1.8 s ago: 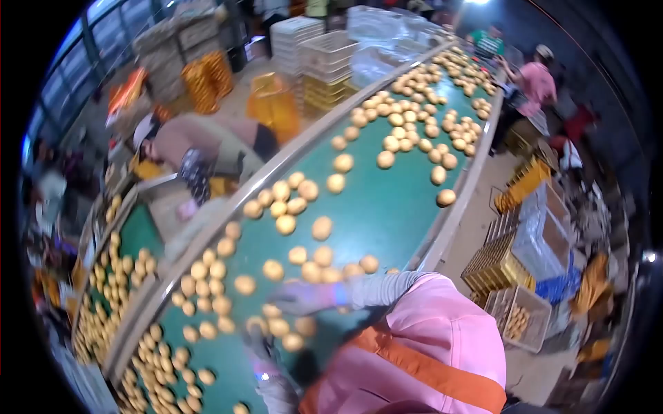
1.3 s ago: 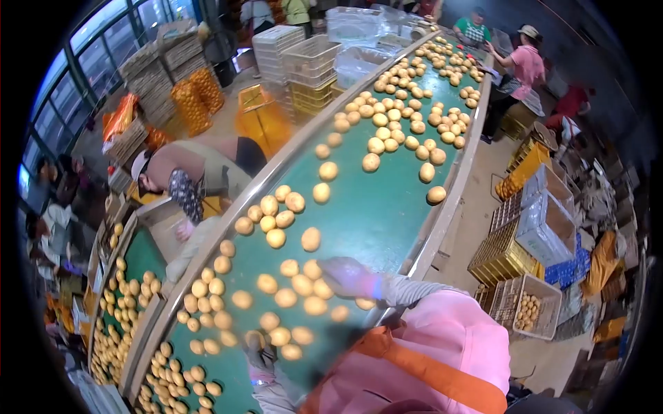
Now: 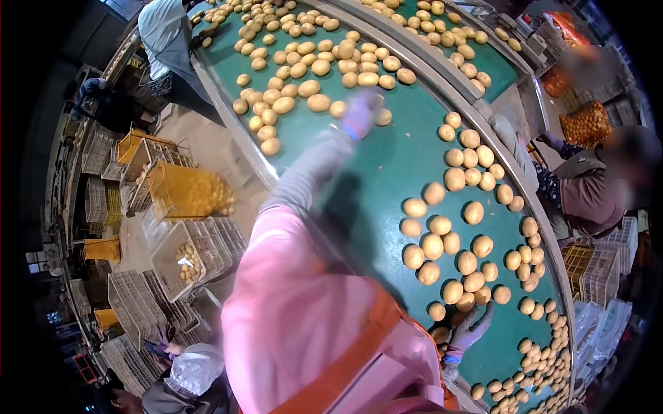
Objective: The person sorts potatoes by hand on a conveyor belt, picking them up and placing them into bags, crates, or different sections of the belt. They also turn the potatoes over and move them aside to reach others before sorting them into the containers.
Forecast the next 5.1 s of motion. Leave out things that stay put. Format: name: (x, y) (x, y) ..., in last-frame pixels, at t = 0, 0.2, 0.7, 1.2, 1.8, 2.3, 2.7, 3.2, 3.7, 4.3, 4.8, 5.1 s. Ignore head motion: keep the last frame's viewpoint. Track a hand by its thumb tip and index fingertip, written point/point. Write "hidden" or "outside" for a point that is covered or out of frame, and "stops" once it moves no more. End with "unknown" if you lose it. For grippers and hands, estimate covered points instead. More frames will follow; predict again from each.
large round yellow potato: (406, 76) (406, 76) (410, 71) (436, 174) (436, 174) (436, 174) (436, 174) (436, 174) (436, 174) (434, 163) (424, 177) (440, 118)
large tan potato: (346, 49) (346, 49) (346, 49) (343, 141) (339, 144) (339, 144) hidden hidden hidden hidden hidden hidden
oval yellow potato: (284, 105) (284, 105) (284, 105) (284, 105) (298, 97) hidden hidden hidden hidden hidden hidden hidden
left hand: (381, 107)/(380, 97) (324, 84)/(316, 74) (400, 55)/(404, 64) (362, 64)/(358, 54) (306, 98)/(290, 93) (378, 63)/(370, 59) (394, 96)/(392, 92) (382, 140)/(384, 116) (433, 177)/(450, 158) (447, 184)/(462, 169) (441, 192)/(451, 176) (455, 128)/(457, 112)
right hand: (475, 311)/(491, 303) (477, 308)/(492, 301) (472, 299)/(486, 293) (470, 304)/(482, 298) (468, 298)/(481, 292) (472, 300)/(486, 292) (472, 294)/(483, 287) (466, 272)/(479, 261) (455, 287)/(474, 275) (450, 286)/(469, 275) (457, 301)/(471, 290) (470, 307)/(487, 300)

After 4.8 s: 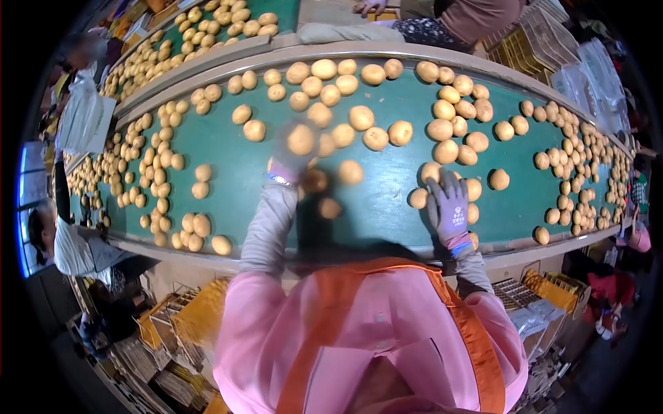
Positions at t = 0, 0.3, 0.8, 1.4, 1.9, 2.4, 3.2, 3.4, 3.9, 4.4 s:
large round yellow potato: (300, 140) (265, 87) hidden hidden hidden hidden hidden hidden hidden hidden
left hand: (313, 140)/(305, 122) (273, 85)/(263, 72) (380, 143)/(374, 114) (356, 203)/(361, 186) (386, 208)/(386, 189) (450, 238)/(447, 222) (470, 232)/(444, 231) (471, 231)/(440, 236) (449, 231)/(425, 229) (434, 223)/(408, 224)
right hand: (427, 199)/(427, 179) (441, 194)/(449, 174) (491, 135)/(497, 122) (497, 83)/(486, 79) (484, 146)/(469, 142) (497, 247)/(511, 241) (574, 228)/(582, 220) stops

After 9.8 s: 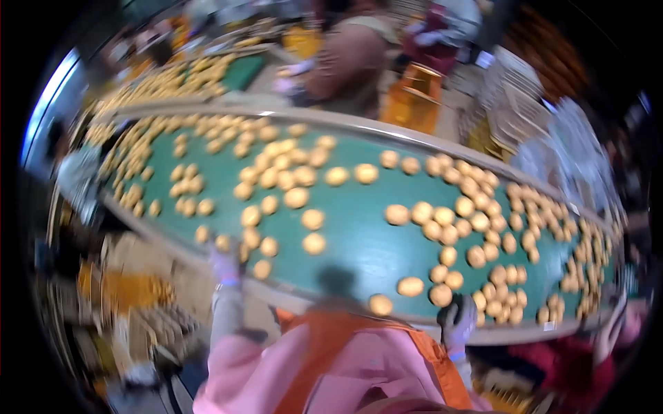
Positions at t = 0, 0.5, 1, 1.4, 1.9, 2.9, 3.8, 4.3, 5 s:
yellow potato: (223, 242) (223, 242) (223, 242) (223, 242) (235, 240) (267, 236) (282, 253) (284, 277) hidden
large oval tan potato: (397, 214) (397, 214) (397, 214) (397, 214) (397, 214) (397, 214) (397, 214) (409, 236) (427, 267)
left hand: (235, 240)/(213, 233) (232, 236)/(212, 232) (236, 236)/(212, 232) (238, 236)/(216, 230) (250, 227)/(231, 218) (263, 227)/(268, 211) (297, 256)/(288, 234) (286, 259)/(288, 258) (292, 263)/(294, 260)
right hand: (454, 307)/(463, 296) (456, 308)/(468, 297) (455, 309)/(467, 297) (455, 309)/(468, 298) (457, 309)/(469, 299) (455, 306)/(464, 296) (454, 303)/(465, 291) (380, 216)/(385, 201) (437, 256)/(434, 252)

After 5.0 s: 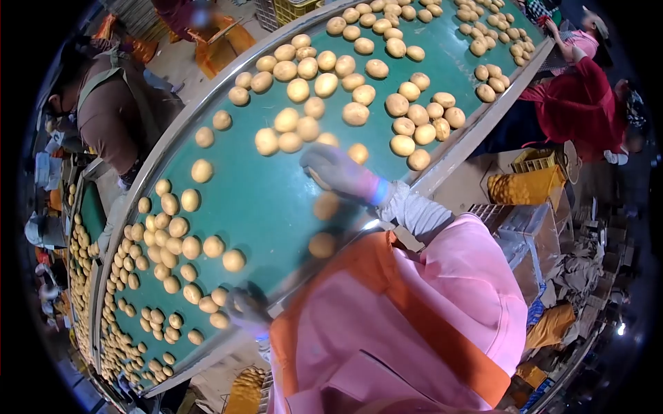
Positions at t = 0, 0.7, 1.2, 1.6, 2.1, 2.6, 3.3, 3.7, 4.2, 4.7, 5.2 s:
large oval tan potato: (319, 176) (272, 269) stops
pale yellow potato: (402, 146) (392, 137) (384, 130) (345, 145) (349, 153) (349, 161) (374, 156) hidden hidden hidden hidden
left hand: (236, 295)/(237, 290) (237, 292)/(240, 292) (255, 285)/(245, 283) (257, 266)/(250, 264) (267, 264)/(259, 261) (266, 264)/(260, 256) (250, 294)/(244, 290) unknown
right hand: (304, 167)/(303, 164) (392, 123)/(405, 120) (367, 131)/(369, 122) (354, 137)/(338, 131) (353, 154)/(337, 140) (345, 149)/(331, 144) (370, 154)/(364, 142) (392, 169)/(390, 162) (390, 173)/(389, 166) (387, 175)/(388, 168) (387, 173)/(386, 161)

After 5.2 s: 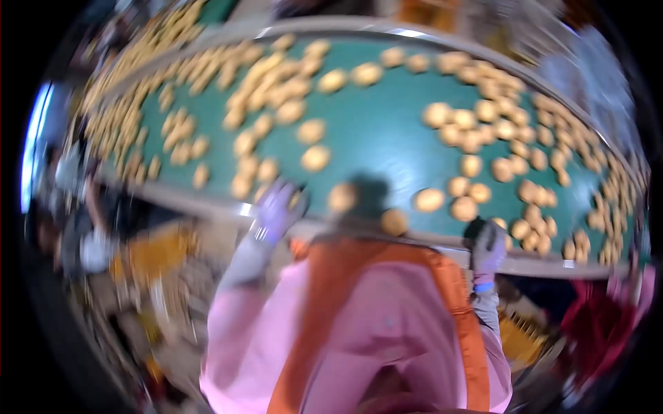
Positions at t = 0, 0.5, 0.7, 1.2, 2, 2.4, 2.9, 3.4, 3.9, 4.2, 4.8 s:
oval yellow potato: (201, 176) (201, 176) (201, 176) (201, 176) (201, 176) (201, 176) (201, 176) (173, 164) hidden hidden hidden
oblong yellow potato: hidden (153, 169) (153, 169) (153, 169) (153, 169) (153, 169) (153, 169) (153, 169) (160, 167) (155, 158) (138, 163)
left hand: (304, 193)/(300, 186) (303, 197)/(300, 191) (305, 193)/(300, 189) (276, 190)/(271, 186) (214, 185)/(209, 180) (196, 183)/(192, 177) (178, 180)/(174, 175) (138, 186)/(135, 165) (136, 180)/(135, 165) (134, 169)/(132, 156) (120, 176)/(117, 162)
right hand: (485, 228)/(490, 220) (484, 223)/(488, 216) (483, 224)/(487, 217) (454, 219)/(465, 204) (364, 184)/(373, 170) (270, 163)/(280, 147) (246, 162)/(257, 151) (140, 158)/(147, 151) (135, 167)/(146, 156) (174, 129)/(180, 116) (115, 171)/(123, 160)

